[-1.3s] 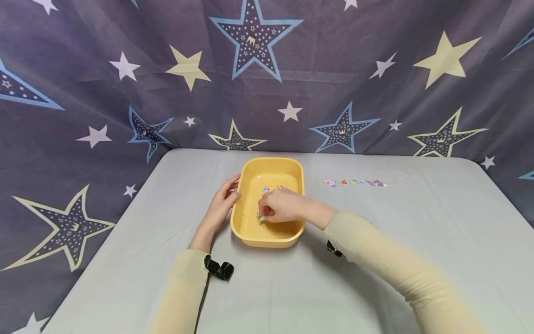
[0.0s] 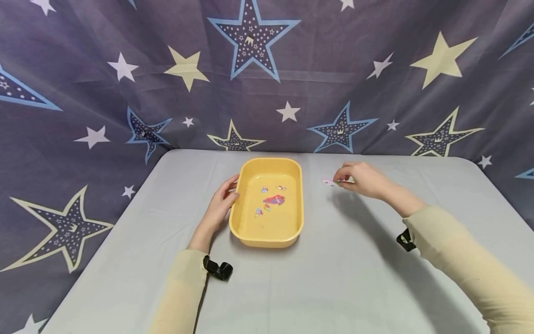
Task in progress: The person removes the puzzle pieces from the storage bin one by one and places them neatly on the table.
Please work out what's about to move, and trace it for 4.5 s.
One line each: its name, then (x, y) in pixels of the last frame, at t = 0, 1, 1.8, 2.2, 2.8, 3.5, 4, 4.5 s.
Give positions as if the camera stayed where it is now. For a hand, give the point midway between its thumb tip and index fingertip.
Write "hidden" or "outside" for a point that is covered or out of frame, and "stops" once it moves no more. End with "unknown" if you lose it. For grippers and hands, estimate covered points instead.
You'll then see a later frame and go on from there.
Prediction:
tiny green puzzle piece: (336, 183) (374, 181) (389, 182) stops
right hand: (330, 183) (369, 180) (382, 182) (382, 181) (361, 175) (315, 178) (281, 188) (268, 198)

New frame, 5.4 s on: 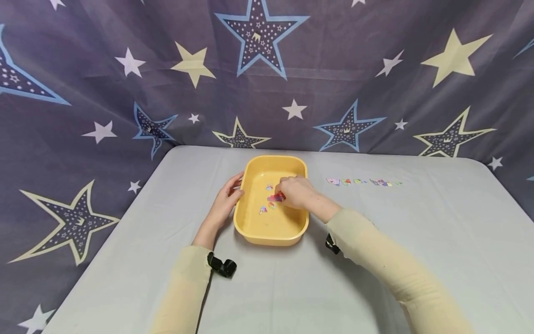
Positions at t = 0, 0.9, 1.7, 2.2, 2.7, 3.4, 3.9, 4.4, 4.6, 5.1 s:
large pink puzzle piece: (277, 198) (284, 182) (324, 173) (335, 183) (335, 189) (333, 190) (335, 191) stops
right hand: (273, 199) (279, 184) (317, 175) (329, 186) (331, 191) (328, 189) (302, 178) (275, 188) (266, 196) (256, 210)

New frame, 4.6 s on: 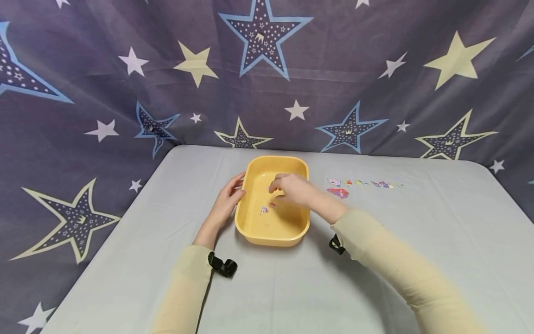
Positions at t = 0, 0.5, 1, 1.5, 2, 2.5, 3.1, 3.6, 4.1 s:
small purple puzzle piece: (264, 210) (264, 210) (264, 210) (264, 211) (276, 197) (289, 188) (318, 180) (334, 185) (351, 192)
right hand: (267, 196) (257, 210) (259, 213) (261, 212) (270, 200) (282, 190) (312, 181) (331, 186) (345, 191)

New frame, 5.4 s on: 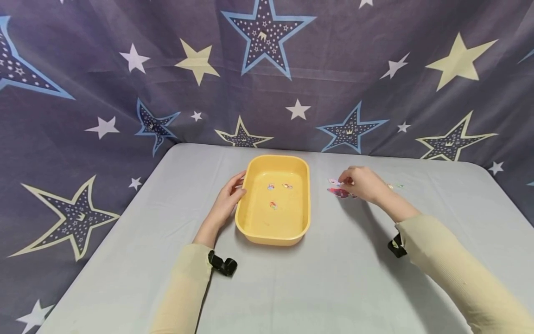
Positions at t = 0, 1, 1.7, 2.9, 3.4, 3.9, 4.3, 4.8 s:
small pink and orange puzzle piece: (288, 186) (288, 186) (285, 187) (304, 177) (342, 182) (358, 189) (365, 195) hidden
right hand: (335, 184) (279, 185) (281, 189) (298, 176) (336, 181) (353, 190) (358, 194) (348, 186)

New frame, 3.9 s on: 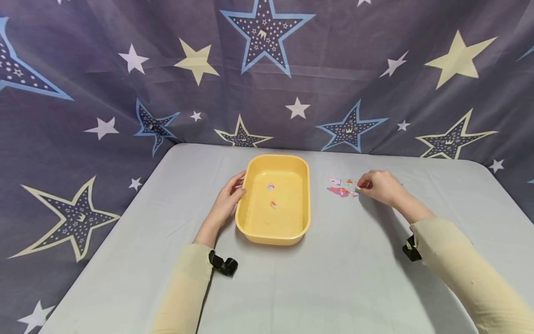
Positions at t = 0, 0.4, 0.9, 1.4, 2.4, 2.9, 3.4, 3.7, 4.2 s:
small red and yellow puzzle piece: (273, 204) (273, 204) (273, 204) (273, 204) (273, 204) (272, 204) (272, 205) (273, 202) (289, 189)
right hand: (353, 188) (359, 192) (349, 184) (317, 177) (268, 202) (267, 207) (266, 208) (269, 206) (282, 188)

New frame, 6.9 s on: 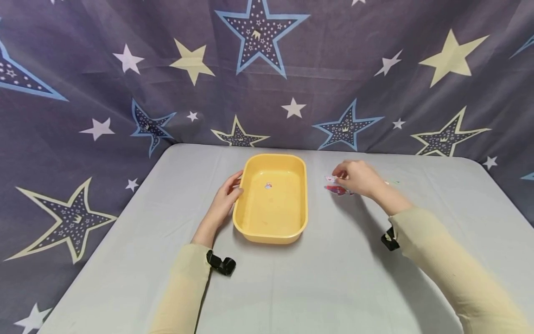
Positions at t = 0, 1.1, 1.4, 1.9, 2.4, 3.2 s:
small blue and lilac puzzle piece: (269, 186) (269, 186) (268, 186) (269, 187) (276, 183) (327, 174)
right hand: (329, 178) (261, 185) (264, 190) (263, 190) (269, 185) (321, 174)

